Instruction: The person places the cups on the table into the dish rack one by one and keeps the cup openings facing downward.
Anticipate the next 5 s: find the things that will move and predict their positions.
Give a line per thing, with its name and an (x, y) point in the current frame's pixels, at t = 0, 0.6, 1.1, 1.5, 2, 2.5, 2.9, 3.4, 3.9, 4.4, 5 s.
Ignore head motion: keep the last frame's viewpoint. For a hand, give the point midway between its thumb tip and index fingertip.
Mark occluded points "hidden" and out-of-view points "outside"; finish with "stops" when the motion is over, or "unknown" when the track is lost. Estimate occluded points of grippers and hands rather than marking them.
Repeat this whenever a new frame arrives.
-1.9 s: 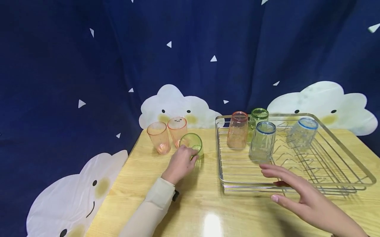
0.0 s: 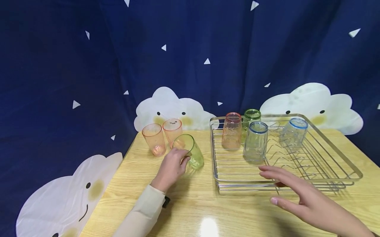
translucent green cup: (189, 151) (189, 148) (189, 146) (190, 145) (201, 148) (210, 156) (219, 161) (224, 164) (228, 163) (234, 166) (236, 160)
left hand: (192, 158) (192, 156) (189, 154) (189, 156) (196, 164) (203, 171) (211, 178) (216, 182) (214, 181) (218, 184) (218, 182)
right hand: (266, 186) (270, 186) (269, 182) (266, 180) (250, 169) (246, 165) (244, 168) (243, 169) (246, 166) (256, 158) (258, 152)

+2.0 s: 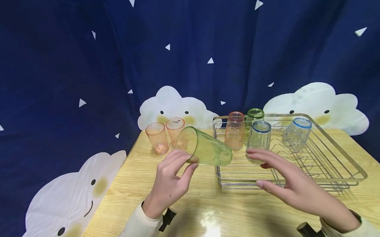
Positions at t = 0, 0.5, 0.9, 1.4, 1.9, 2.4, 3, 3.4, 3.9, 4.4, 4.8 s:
translucent green cup: (204, 147) (213, 154) (222, 159) (227, 162) (231, 162) (237, 165) (239, 158) (243, 154) (249, 150) (254, 153) (254, 154)
left hand: (199, 162) (206, 169) (214, 176) (218, 179) (216, 178) (221, 182) (220, 180) (217, 182) (215, 185) (212, 179) (213, 179)
right hand: (253, 168) (248, 164) (246, 167) (246, 167) (249, 165) (259, 156) (261, 151) (263, 146) (265, 139) (263, 141) (257, 139)

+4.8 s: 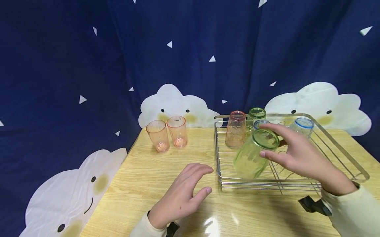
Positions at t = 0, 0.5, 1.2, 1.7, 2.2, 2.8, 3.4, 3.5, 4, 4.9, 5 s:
translucent green cup: (256, 154) (254, 145) (246, 141) (240, 139) (239, 142) stops
right hand: (259, 139) (256, 129) (245, 128) (240, 128) (238, 131) (238, 130) (240, 132) (240, 133) (236, 135) (248, 147) (251, 151)

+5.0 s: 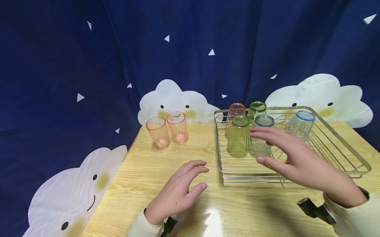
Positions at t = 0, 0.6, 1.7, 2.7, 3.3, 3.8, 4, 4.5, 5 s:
left hand: (210, 178) (207, 175) (192, 153) (168, 136) (163, 135) (163, 132) (163, 131) (163, 130) (164, 134)
right hand: (253, 146) (261, 159) (267, 167) (266, 169) (268, 171) (269, 171) (269, 172) (270, 172) (272, 174)

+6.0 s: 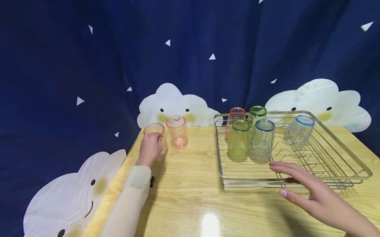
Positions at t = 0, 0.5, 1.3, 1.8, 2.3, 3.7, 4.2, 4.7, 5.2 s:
translucent pink cup: (156, 138) (157, 140) (157, 138) (146, 130) (143, 125) (170, 123) (186, 132) (198, 142) (213, 151)
left hand: (162, 138) (165, 143) (162, 141) (151, 136) (146, 131) (168, 136) (180, 148) (188, 161) (202, 171)

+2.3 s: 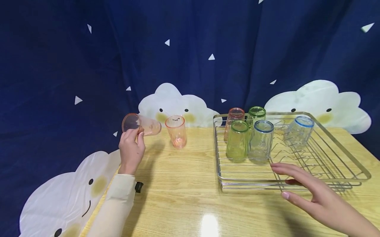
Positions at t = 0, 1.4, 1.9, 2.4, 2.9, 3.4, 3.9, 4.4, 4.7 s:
translucent pink cup: (141, 125) (167, 123) (183, 132) (194, 143) (210, 152) (226, 167) (232, 174) (237, 176) (240, 174)
left hand: (144, 131) (166, 137) (177, 148) (185, 162) (198, 172) (211, 189) (216, 196) (221, 198) (222, 194)
right hand: (278, 181) (277, 180) (276, 180) (276, 182) (272, 182) (270, 180) (268, 177) (262, 172) (265, 169)

